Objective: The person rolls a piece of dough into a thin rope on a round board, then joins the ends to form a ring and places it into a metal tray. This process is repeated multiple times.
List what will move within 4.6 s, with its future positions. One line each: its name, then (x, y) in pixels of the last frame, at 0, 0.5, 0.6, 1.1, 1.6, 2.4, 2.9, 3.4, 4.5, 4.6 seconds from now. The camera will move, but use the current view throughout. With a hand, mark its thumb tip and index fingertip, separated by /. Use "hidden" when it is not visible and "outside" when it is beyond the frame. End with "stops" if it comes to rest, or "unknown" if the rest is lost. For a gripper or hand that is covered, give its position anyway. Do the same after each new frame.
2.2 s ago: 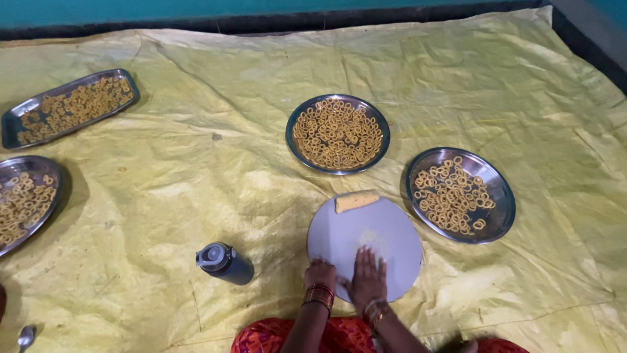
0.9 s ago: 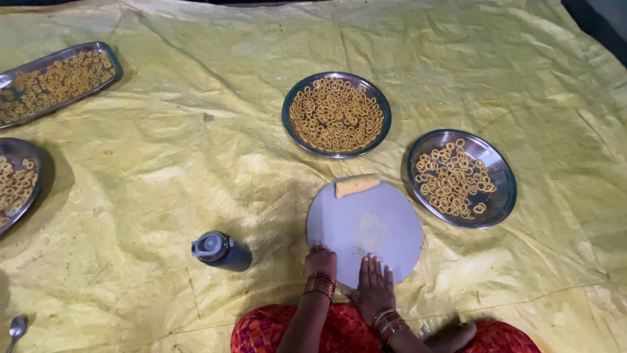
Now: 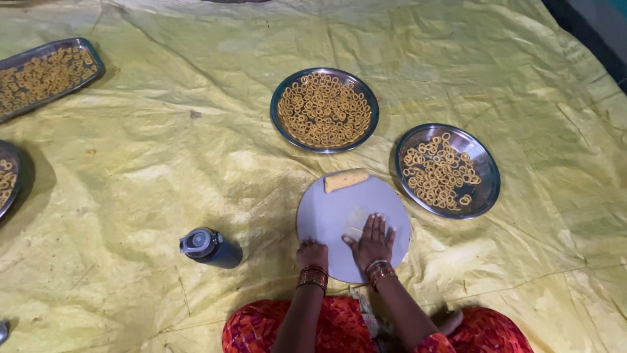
thin dough strand for a ring: hidden hidden hidden hidden (357, 260) (352, 284) (352, 275) (343, 283) stops
left hand: (319, 250)/(317, 247) (319, 250)/(317, 245) (322, 254)/(319, 250) (318, 247)/(317, 245) (324, 281)/(325, 268) (346, 292)/(349, 285) (341, 281)/(344, 271) (340, 275)/(341, 264) (343, 284)/(346, 264) (344, 284)/(345, 265)
right hand: (345, 234)/(373, 215) (337, 278)/(352, 245) (332, 256)/(351, 227) (352, 278)/(351, 253) (367, 265)/(365, 259) (363, 280)/(358, 281) (364, 276)/(360, 274) (357, 289)/(352, 282) (355, 285)/(352, 284) (357, 284)/(354, 282)

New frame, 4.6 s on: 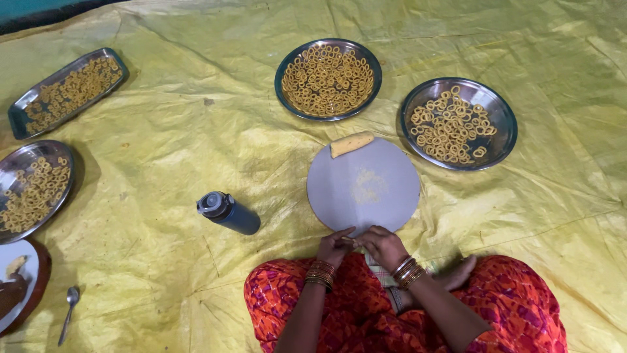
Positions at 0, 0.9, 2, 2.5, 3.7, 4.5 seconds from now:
thick dough log: (352, 144) (352, 144) (352, 144) (348, 151) (369, 193) (369, 193)
left hand: (354, 246)/(354, 229) (349, 243)/(353, 229) (343, 232)/(338, 214) (330, 211)/(327, 194) (329, 211)/(322, 199) (329, 213)/(323, 200)
right hand: (362, 242)/(359, 241) (366, 239)/(356, 225) (439, 184)/(435, 177) (347, 158)/(363, 134) (425, 182)/(429, 181) (435, 172)/(432, 170)

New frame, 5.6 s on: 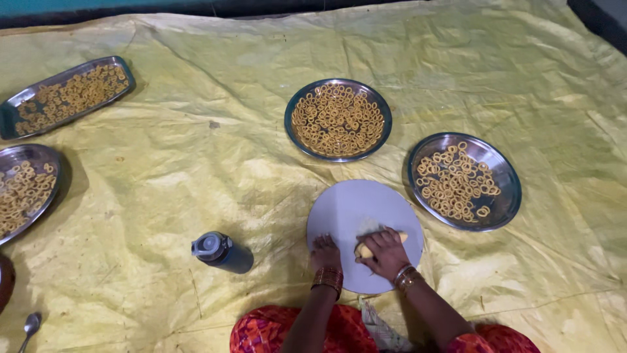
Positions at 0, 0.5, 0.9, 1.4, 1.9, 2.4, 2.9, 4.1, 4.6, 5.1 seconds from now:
thick dough log: (380, 244) (356, 274) (346, 306) (352, 314) (355, 301) (344, 291) (329, 283) (355, 200) stops
left hand: (329, 247)/(324, 231) (348, 291)/(345, 258) (346, 287)/(336, 269) (365, 300)/(366, 303) (358, 288)/(364, 296) (332, 262)/(349, 266) (312, 270)/(325, 265) (346, 257)/(332, 228) (355, 302)/(340, 249) (344, 287)/(345, 249)
right hand: (357, 262)/(360, 239) (355, 265)/(349, 258) (337, 277)/(329, 278) (386, 257)/(373, 273) (397, 245)/(378, 243) (401, 216)/(394, 207) (345, 255)/(362, 224) (352, 251)/(369, 227) (352, 233)/(379, 213) (355, 258)/(374, 238)

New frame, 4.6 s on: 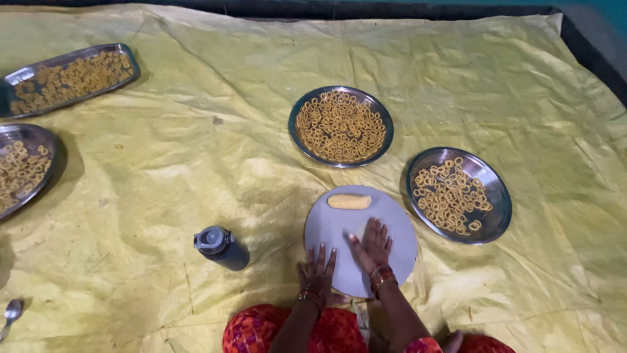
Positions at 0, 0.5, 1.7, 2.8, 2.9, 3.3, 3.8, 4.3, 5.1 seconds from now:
dough rope: hidden hidden hidden (379, 269) (379, 266) (384, 233) (374, 271) (373, 257) (368, 271)
left hand: (344, 303)/(333, 250) (334, 288)/(338, 250) (347, 300)/(336, 249) (352, 294)/(339, 253) (350, 294)/(338, 253) (348, 300)/(336, 253) stops
right hand: (347, 235)/(374, 218) (347, 260)/(367, 242) (350, 216)/(382, 196) (343, 268)/(365, 241) (346, 253)/(369, 230) (376, 194)/(408, 182) (340, 280)/(361, 255) (360, 250)/(384, 230) (347, 282)/(375, 255)

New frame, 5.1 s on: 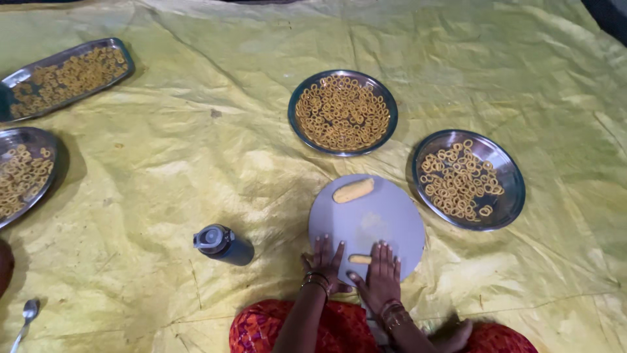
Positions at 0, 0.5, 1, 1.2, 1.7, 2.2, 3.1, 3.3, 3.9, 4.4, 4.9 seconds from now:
dough rope: (371, 260) (380, 243) (379, 248) (374, 260) (372, 257) (376, 224) (375, 274) (373, 275) (418, 257) (414, 255) (404, 249)
left hand: (351, 291)/(341, 241) (347, 293)/(341, 240) (345, 292)/(340, 240) (345, 281)/(341, 238) (346, 293)/(340, 237) (349, 291)/(340, 235) (355, 273)/(355, 252) (365, 277)/(365, 268) (355, 227)/(364, 210) (359, 197)/(356, 172) (360, 203)/(349, 171)
right hand: (351, 272)/(379, 244) (352, 214)/(374, 196) (338, 224)/(365, 203) (337, 253)/(359, 230) (352, 253)/(371, 228) (364, 193)/(393, 175) (373, 283)/(367, 274) (378, 285)/(372, 275) (421, 253)/(416, 252) (416, 255)/(409, 253) (406, 254)/(407, 242)

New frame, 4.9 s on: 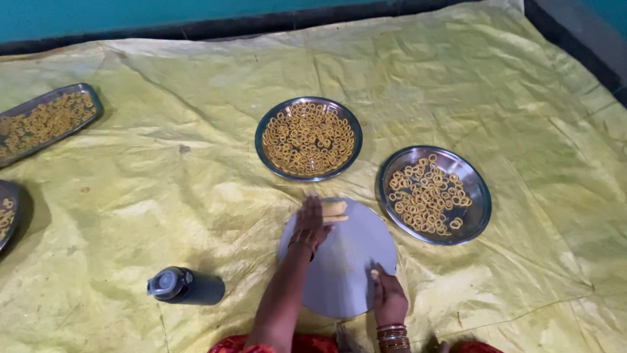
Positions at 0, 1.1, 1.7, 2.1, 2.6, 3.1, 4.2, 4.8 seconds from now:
thick dough log: (328, 209) (315, 207) stops
dough rope: (375, 274) hidden hidden hidden (345, 293) (343, 270) (337, 284) (347, 249)
left hand: (331, 228)/(317, 196) (308, 321)/(299, 253) (305, 317)/(302, 254) (312, 325)/(302, 256) (304, 317)/(302, 253) (301, 313)/(303, 250) (307, 298)/(304, 249) (299, 316)/(300, 250)
right hand: (378, 278)/(378, 265) (334, 235)/(359, 215) (337, 247)/(355, 221) (332, 250)/(356, 225) (312, 313)/(328, 276) (304, 268)/(326, 239) (306, 304)/(324, 272) (341, 225)/(368, 207)

